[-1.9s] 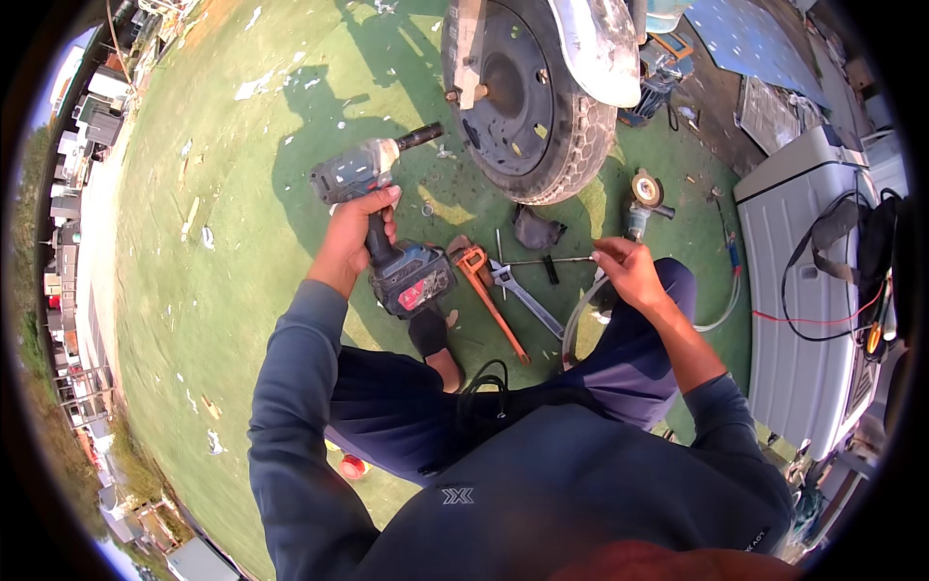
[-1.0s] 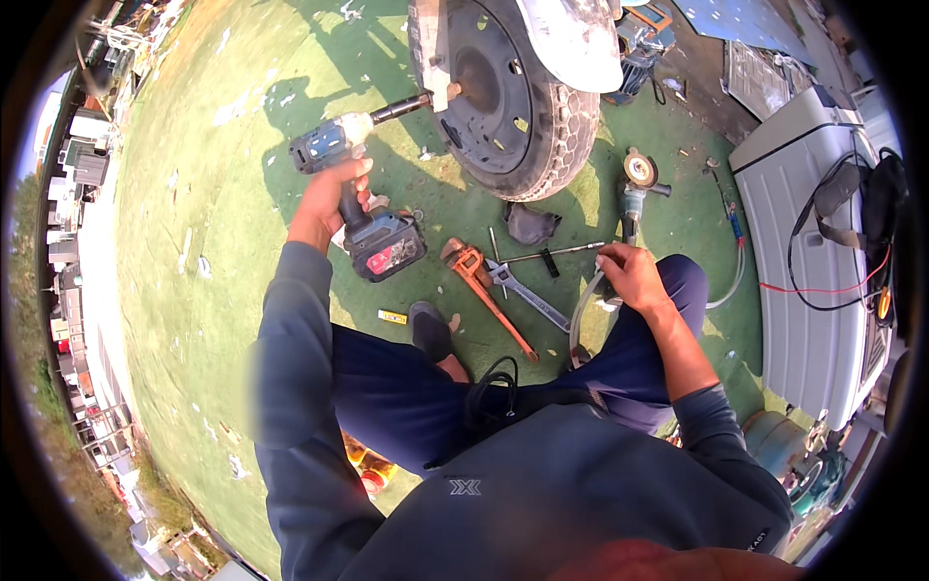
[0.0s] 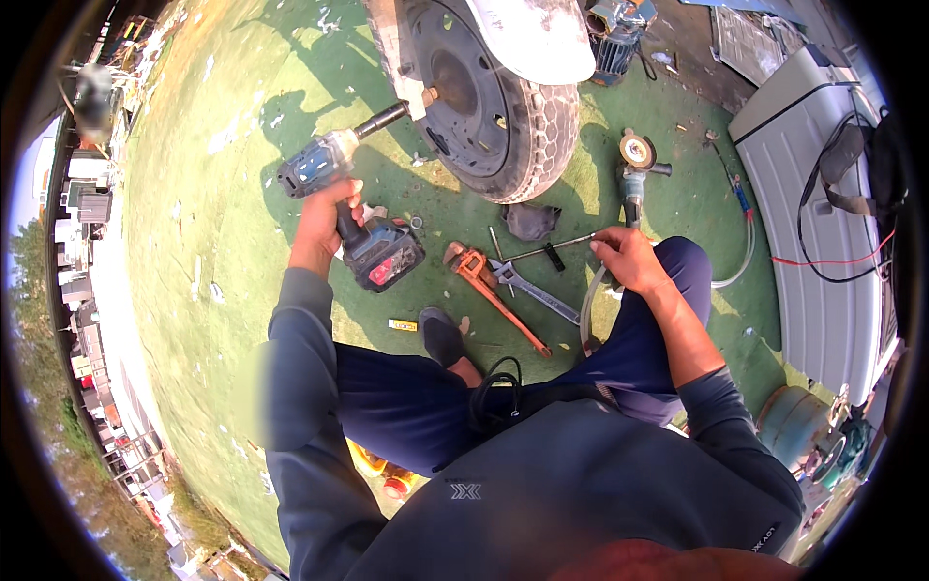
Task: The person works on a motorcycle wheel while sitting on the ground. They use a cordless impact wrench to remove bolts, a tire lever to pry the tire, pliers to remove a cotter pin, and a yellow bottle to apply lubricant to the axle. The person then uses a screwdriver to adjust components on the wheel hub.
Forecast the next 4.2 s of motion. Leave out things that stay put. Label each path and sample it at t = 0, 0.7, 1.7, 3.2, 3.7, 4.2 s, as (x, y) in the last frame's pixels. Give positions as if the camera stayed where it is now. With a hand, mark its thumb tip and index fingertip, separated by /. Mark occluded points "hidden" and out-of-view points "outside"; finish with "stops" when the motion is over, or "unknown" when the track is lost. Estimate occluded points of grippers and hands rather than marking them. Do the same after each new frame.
silver adjustable wrench: (534, 290) (534, 290) (534, 290) (526, 82) (520, 72) (516, 70)
left hand: (357, 183)/(350, 183) (344, 183)/(339, 185) (331, 183)/(327, 185) (319, 180)/(324, 186) (319, 182)/(327, 187) (323, 187)/(330, 190)
right hand: (597, 248)/(598, 245) (581, 253)/(582, 251) (596, 266)/(596, 266) (516, 93)/(515, 97) (512, 97)/(511, 90) (507, 86)/(514, 86)

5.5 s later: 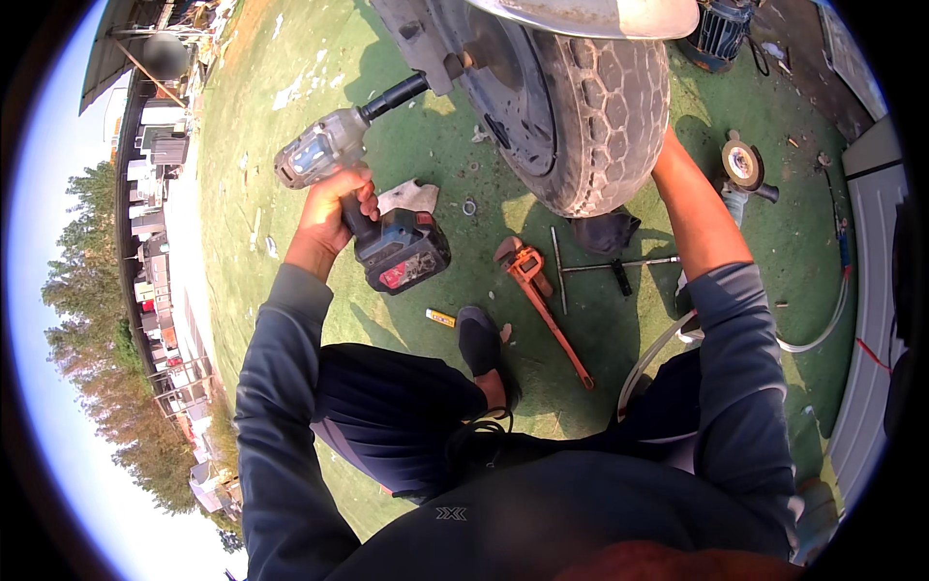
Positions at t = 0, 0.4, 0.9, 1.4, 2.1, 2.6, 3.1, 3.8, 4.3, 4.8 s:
cordless impact wrench: (356, 206) (353, 207) (347, 210) (380, 255) (411, 323) (411, 323) (411, 323) (411, 323) (437, 292) (447, 282)
orange pipe wrench: (544, 309) (544, 309) (544, 309) (544, 309) (547, 304) (309, 151) (375, 7) (439, 228) (553, 303) (560, 313)
left hand: (362, 172)/(365, 174) (361, 173)/(359, 175) (355, 171)/(369, 160) (395, 237)/(396, 226) (389, 288)/(372, 264) (530, 446)/(522, 428) (559, 430)/(547, 405) (547, 456)/(525, 428) (476, 324)/(469, 305) (462, 284)/(449, 266)
right hand: (598, 64)/(584, 65) (592, 65)/(581, 63) (599, 63)/(585, 64) (646, 177)/(648, 163) (563, 333)/(576, 325) (330, 158)/(364, 122) outside (485, 238)/(527, 217) (580, 348)/(578, 322) (524, 344)/(534, 331)

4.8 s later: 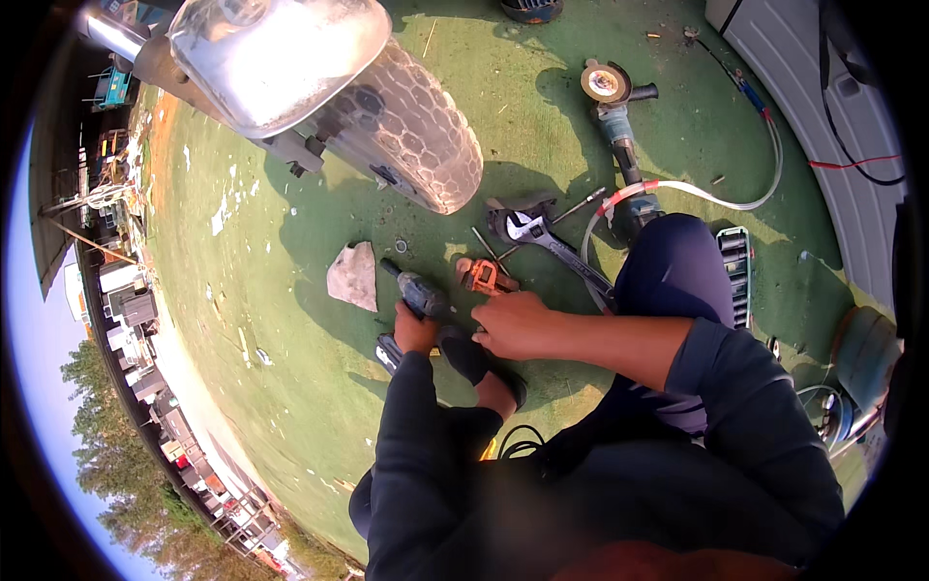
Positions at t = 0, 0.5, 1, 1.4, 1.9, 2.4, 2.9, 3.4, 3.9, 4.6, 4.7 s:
cordless impact wrench: (412, 317) (298, 339) (289, 321) (288, 302) (288, 298) (293, 295) (292, 303) (295, 287) (300, 288) (360, 319) (366, 326)
left hand: (427, 313)/(409, 303) (271, 294)/(289, 309) (276, 278)/(281, 279) (278, 257)/(290, 257) (278, 256)/(291, 251) (288, 256)/(287, 258) (284, 263)/(294, 255) (294, 253)/(292, 254) (294, 251)/(292, 254) (372, 308)/(366, 303) (379, 314)/(374, 309)
right hand: (489, 336)/(494, 322) (470, 342)/(468, 336) (510, 321)/(508, 301) (508, 321)/(507, 300) (518, 323)/(515, 299) (517, 327)/(522, 302) (516, 327)/(519, 306) (521, 320)/(524, 299) (521, 313)/(526, 293) (527, 319)/(527, 298) (528, 318)/(531, 298)

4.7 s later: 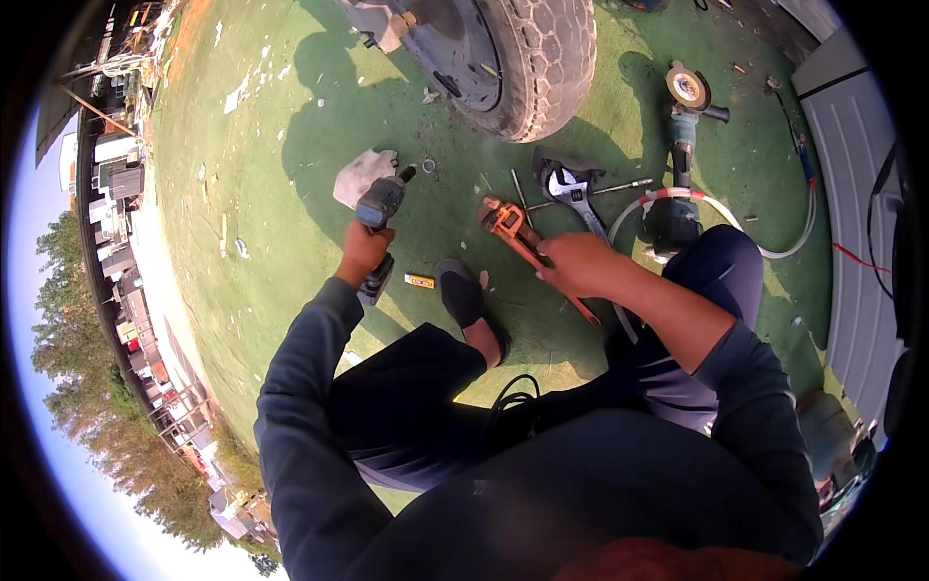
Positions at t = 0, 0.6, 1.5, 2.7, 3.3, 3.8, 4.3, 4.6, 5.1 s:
cordless impact wrench: (374, 235) (389, 254) (381, 260) stops
orange pipe wrench: (534, 257) (534, 252) (315, 43) (268, 106) (286, 86) (317, 50) (323, 26) (332, 28) (286, 55)
motorcycle front wheel with fork and fender: (489, 33) (489, 33) (489, 33) (489, 33) (489, 33) (489, 33) (459, 3) (450, 15) (441, 15)
left hand: (390, 227)/(386, 220) (397, 252)/(393, 234) (539, 342)/(520, 325) (555, 309)/(541, 292) (554, 308)/(539, 283) (491, 97)/(581, 97) (529, 57)/(586, 39) (521, 42)/(580, 23) (499, 48)/(561, 23)
right hand: (548, 275)/(555, 256) (560, 287)/(573, 271) (321, 19)/outside (368, 52)/(358, 31) (281, 4)/outside (306, 46)/(316, 22) (318, 24)/outside (341, 14)/outside (263, 53)/(269, 32)

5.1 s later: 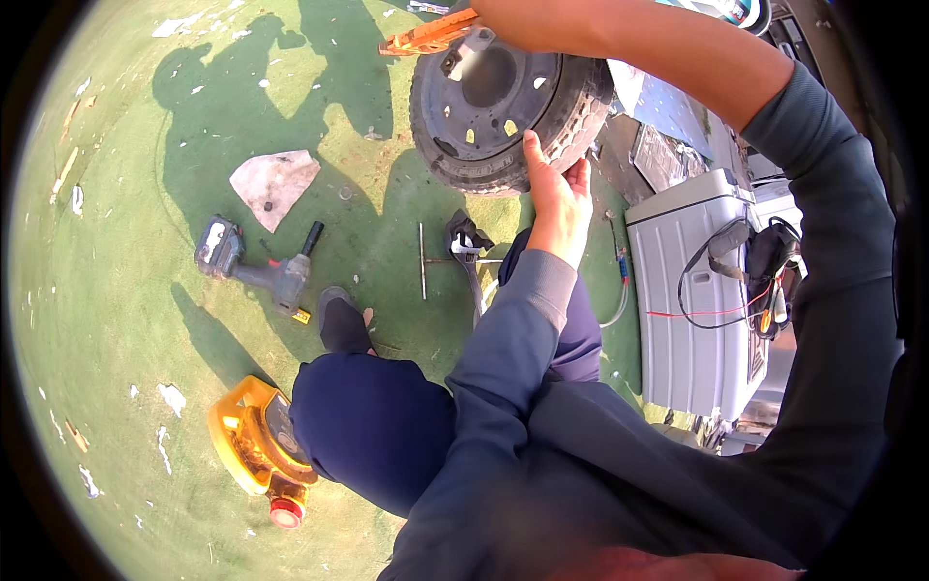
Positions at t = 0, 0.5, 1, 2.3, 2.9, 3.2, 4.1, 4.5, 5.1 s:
orange pipe wrench: (453, 25) (440, 41) (595, 276) (441, 288) (463, 305) stops
motorcycle front wheel with fork and fender: (502, 87) (493, 91) (528, 104) (417, 57) (399, 41) (422, 45) (453, 56) (437, 46) (454, 71)
left hand: (520, 128)/(549, 133) (514, 135)/(546, 142) (447, 152)/(491, 178) (380, 66)/(339, 71) (363, 54)/(314, 55) (393, 79)/(347, 64) (417, 178)/(365, 176) (410, 70)/(344, 68) (482, 79)/(444, 65)
right hand: (476, 14)/(483, 8) (508, 35)/(522, 30) (643, 283)/(647, 279) (454, 304)/(453, 304) (587, 387)/(585, 385) (563, 449)/(562, 450) (701, 462)/(693, 478) (694, 472)/(696, 476) (687, 508)/(684, 512)

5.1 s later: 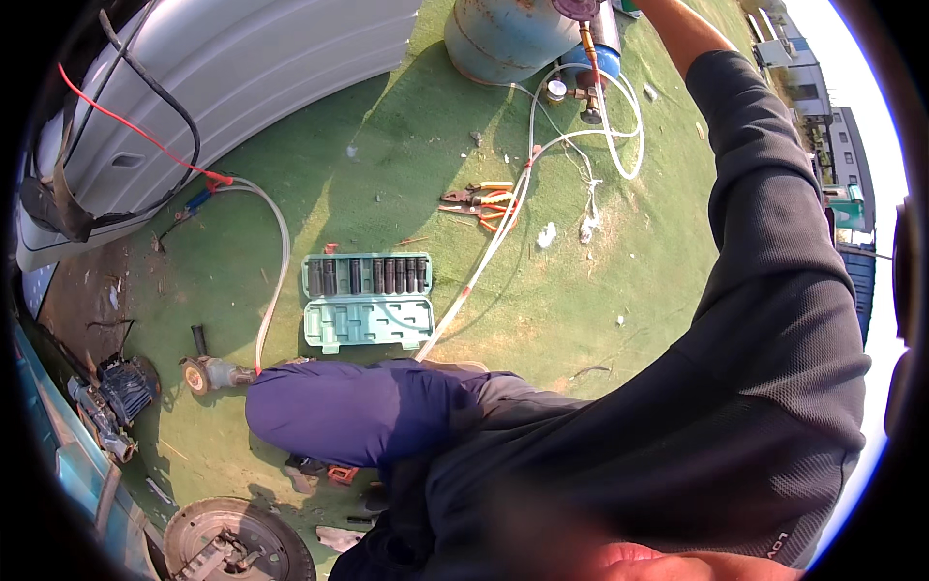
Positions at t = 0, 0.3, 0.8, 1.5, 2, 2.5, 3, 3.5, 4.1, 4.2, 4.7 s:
yellow-handled pliers: (476, 195) (476, 195) (476, 195) (476, 195) (476, 195) (476, 195) (476, 195) (452, 171) (203, 468) (219, 500) (229, 530)
motorcycle front wheel with fork and fender: (235, 552) (238, 558) (240, 572) (238, 562) (236, 564) (239, 559) (246, 572) (247, 571) outside stops
left hand: (232, 555)/(239, 558) (246, 560)/(256, 566) outside outside outside outside outside outside stops
right hand: (651, 16)/(653, 14) (617, 80)/(629, 86) (589, 101)/(587, 118) (584, 97)/(600, 119) (584, 108)/(586, 116) (627, 94)/(621, 100) (565, 89)/(571, 96) (471, 184)/(471, 174) (219, 464)/(221, 454) (231, 495)/(235, 486) (231, 525)/(232, 508)

